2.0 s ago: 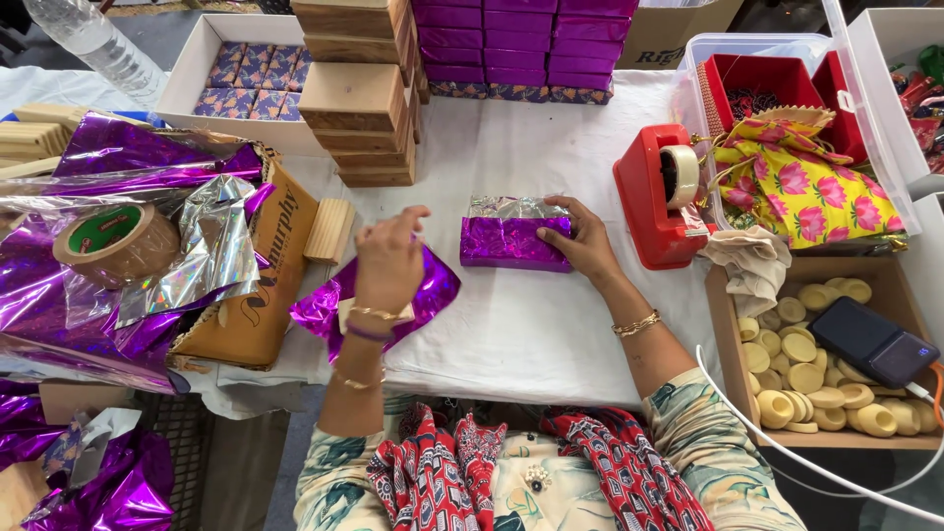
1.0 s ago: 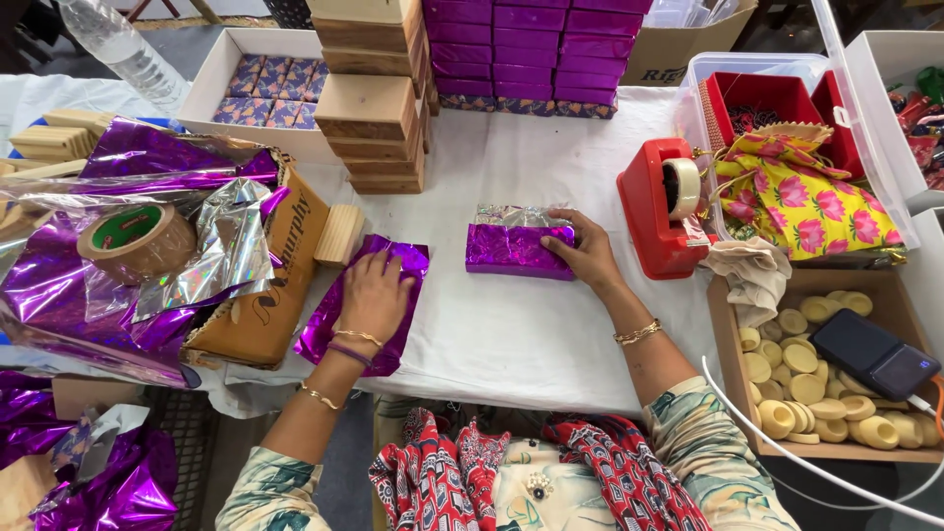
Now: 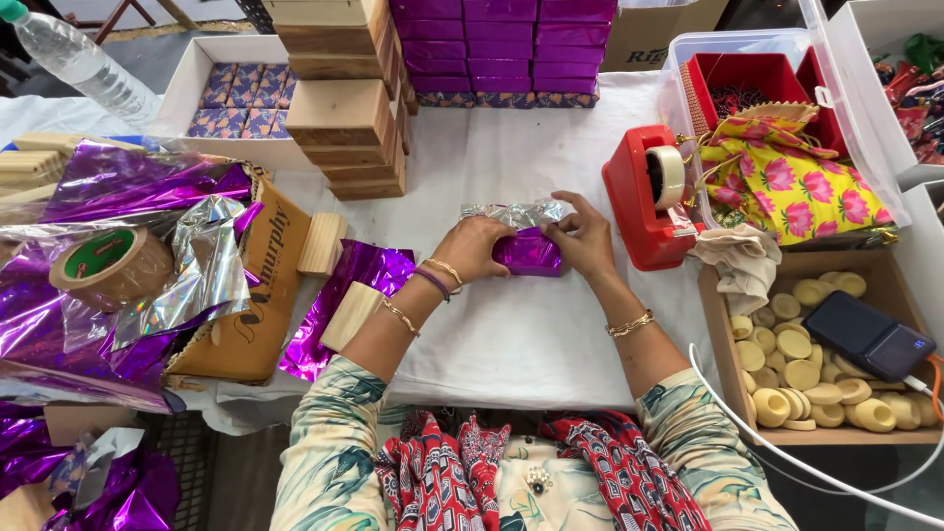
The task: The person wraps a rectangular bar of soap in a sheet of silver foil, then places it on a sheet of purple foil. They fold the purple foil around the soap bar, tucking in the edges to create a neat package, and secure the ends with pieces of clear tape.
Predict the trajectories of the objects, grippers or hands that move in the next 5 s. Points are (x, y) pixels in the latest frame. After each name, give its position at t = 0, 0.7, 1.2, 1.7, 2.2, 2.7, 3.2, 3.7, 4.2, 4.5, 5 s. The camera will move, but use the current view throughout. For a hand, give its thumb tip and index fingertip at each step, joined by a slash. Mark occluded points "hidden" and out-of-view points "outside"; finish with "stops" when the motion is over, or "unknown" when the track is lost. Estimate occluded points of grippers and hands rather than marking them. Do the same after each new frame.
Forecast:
bar in purple and silver foil wrapper: (521, 249) (517, 253) (520, 251) (511, 251) (494, 251) (500, 252) (504, 259) (504, 278) stops
left hand: (507, 276)/(514, 234) (505, 275)/(512, 239) (504, 277)/(512, 238) (506, 273)/(511, 238) (446, 221)/(439, 219) (479, 234)/(473, 215) (494, 288)/(498, 243) (485, 295)/(494, 274) (485, 293)/(493, 280) (487, 292)/(496, 278) (482, 300)/(472, 270)
right hand: (541, 227)/(551, 195) (540, 278)/(549, 240) (552, 234)/(568, 208) (509, 278)/(516, 225) (506, 278)/(510, 240) (508, 280)/(513, 240) (508, 285)/(511, 246) (513, 291)/(512, 273) (514, 300)/(516, 253) (504, 308)/(507, 271) (511, 294)/(511, 267)

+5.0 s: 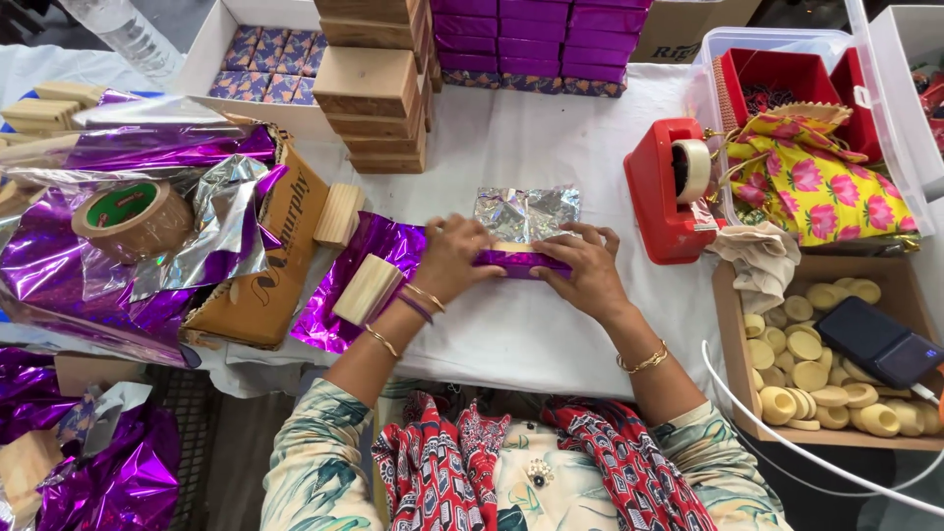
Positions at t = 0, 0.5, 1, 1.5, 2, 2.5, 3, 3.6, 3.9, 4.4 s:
bar in purple and silver foil wrapper: (519, 258) (520, 258) (521, 257) (524, 258) (537, 260) (539, 262) (541, 264) (530, 248) (520, 243) (529, 235)
left hand: (503, 277)/(494, 247) (490, 246)/(476, 252) (516, 193)/(507, 167) (521, 226)/(521, 211) (517, 267)/(520, 256) (514, 259)/(521, 251) (504, 262)/(519, 249) (510, 244)/(515, 234) (467, 232)/(468, 227) (499, 243)/(509, 235)
right hand: (533, 273)/(534, 246) (533, 274)/(537, 248) (534, 275)/(538, 249) (535, 275)/(552, 227) (535, 279)/(562, 212) (568, 242)/(570, 214) (590, 285)/(600, 215) (558, 252)/(549, 240) (554, 248)/(546, 236) (558, 240)/(548, 231)

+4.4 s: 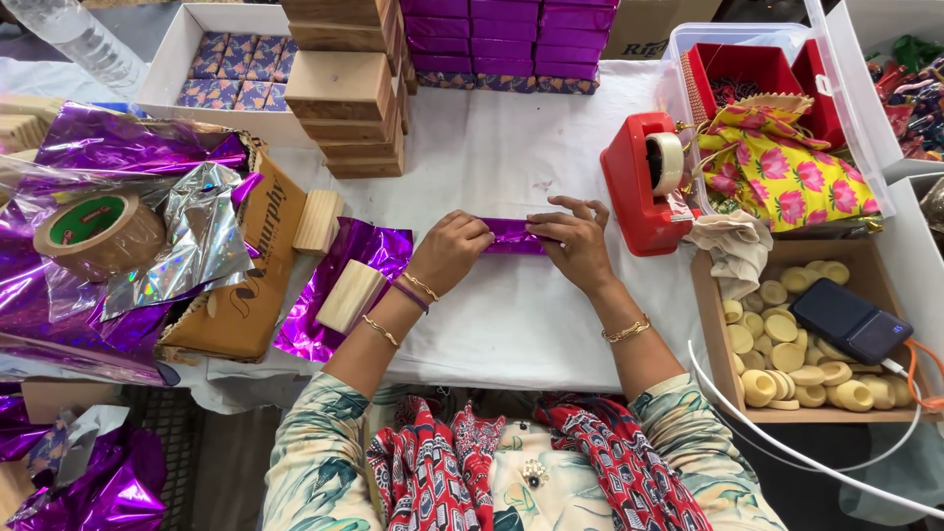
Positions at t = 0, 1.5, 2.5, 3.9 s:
bar in purple and silver foil wrapper: (509, 236) (513, 234) (521, 217) (543, 242)
left hand: (480, 245)/(489, 237) (487, 243)/(490, 234) (517, 246)/(487, 212) (541, 262)/(546, 224)
right hand: (538, 239)/(528, 230) (520, 257)/(535, 217) (527, 245)/(542, 231) (548, 241)/(550, 218)

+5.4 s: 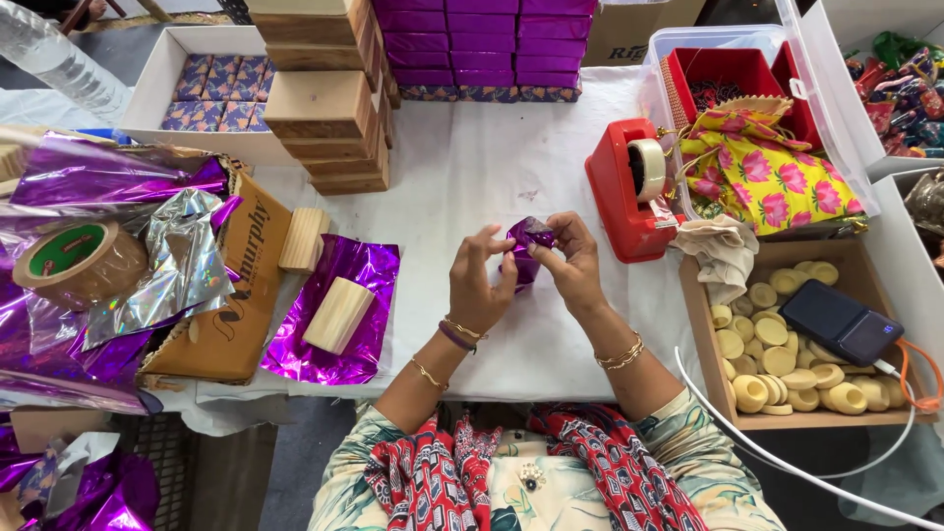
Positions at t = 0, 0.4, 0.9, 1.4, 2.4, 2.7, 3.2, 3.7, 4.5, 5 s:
left hand: (508, 253)/(494, 224) (521, 263)/(518, 235) (512, 269)/(524, 246) (518, 274)/(528, 247) (511, 276)/(522, 242) (513, 275)/(526, 247) (526, 232)/(517, 199) (520, 241)/(528, 235) (516, 263)/(519, 232) (514, 261)/(516, 249)
right hand: (532, 248)/(546, 231) (548, 212)/(550, 209) (540, 235)/(550, 235) (534, 236)/(562, 206) (536, 227)/(571, 200) (534, 250)/(540, 238) (522, 258)/(526, 246) (526, 258)/(528, 246) (524, 262)/(525, 247) (526, 259)/(526, 253)

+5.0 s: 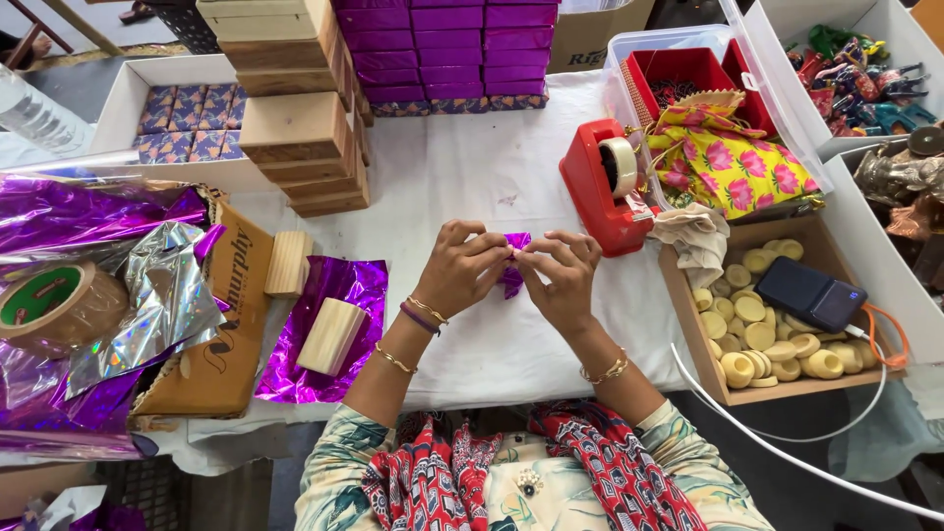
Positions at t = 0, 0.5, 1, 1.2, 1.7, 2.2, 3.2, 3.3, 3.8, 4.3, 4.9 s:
piece of clear tape: hidden hidden hidden hidden (637, 217) (638, 218) (516, 250) stops
right hand: (517, 261)/(517, 255) (643, 198)/(650, 194) (639, 202)/(647, 200) (641, 193)/(645, 195) (647, 218)/(674, 195) (638, 223)/(663, 209) (518, 246)/(546, 239) (516, 243)/(544, 235) (515, 248)/(536, 233) (515, 252)/(543, 235) (512, 253)/(555, 258)

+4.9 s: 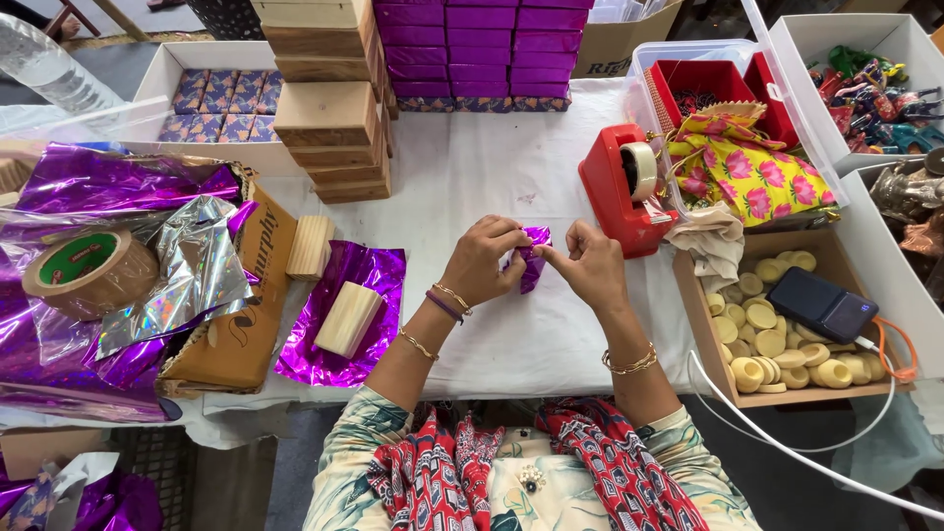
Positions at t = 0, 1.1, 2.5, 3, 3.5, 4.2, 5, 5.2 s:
bar in purple and silver foil wrapper: (531, 254) (525, 250) (519, 235) (507, 240) (502, 240) (504, 238) stops
left hand: (519, 256)/(526, 244) (532, 250)/(532, 206) (509, 209)/(497, 186) (511, 231)/(506, 218) (505, 225)/(495, 218) (502, 235)/(476, 213) (503, 247)/(499, 233) (503, 248)/(505, 233)
right hand: (536, 248)/(578, 255) (592, 227)/(588, 227) (511, 253)/(519, 218) (506, 259)/(506, 229) (519, 221)/(522, 203) (511, 230)/(520, 208) stops

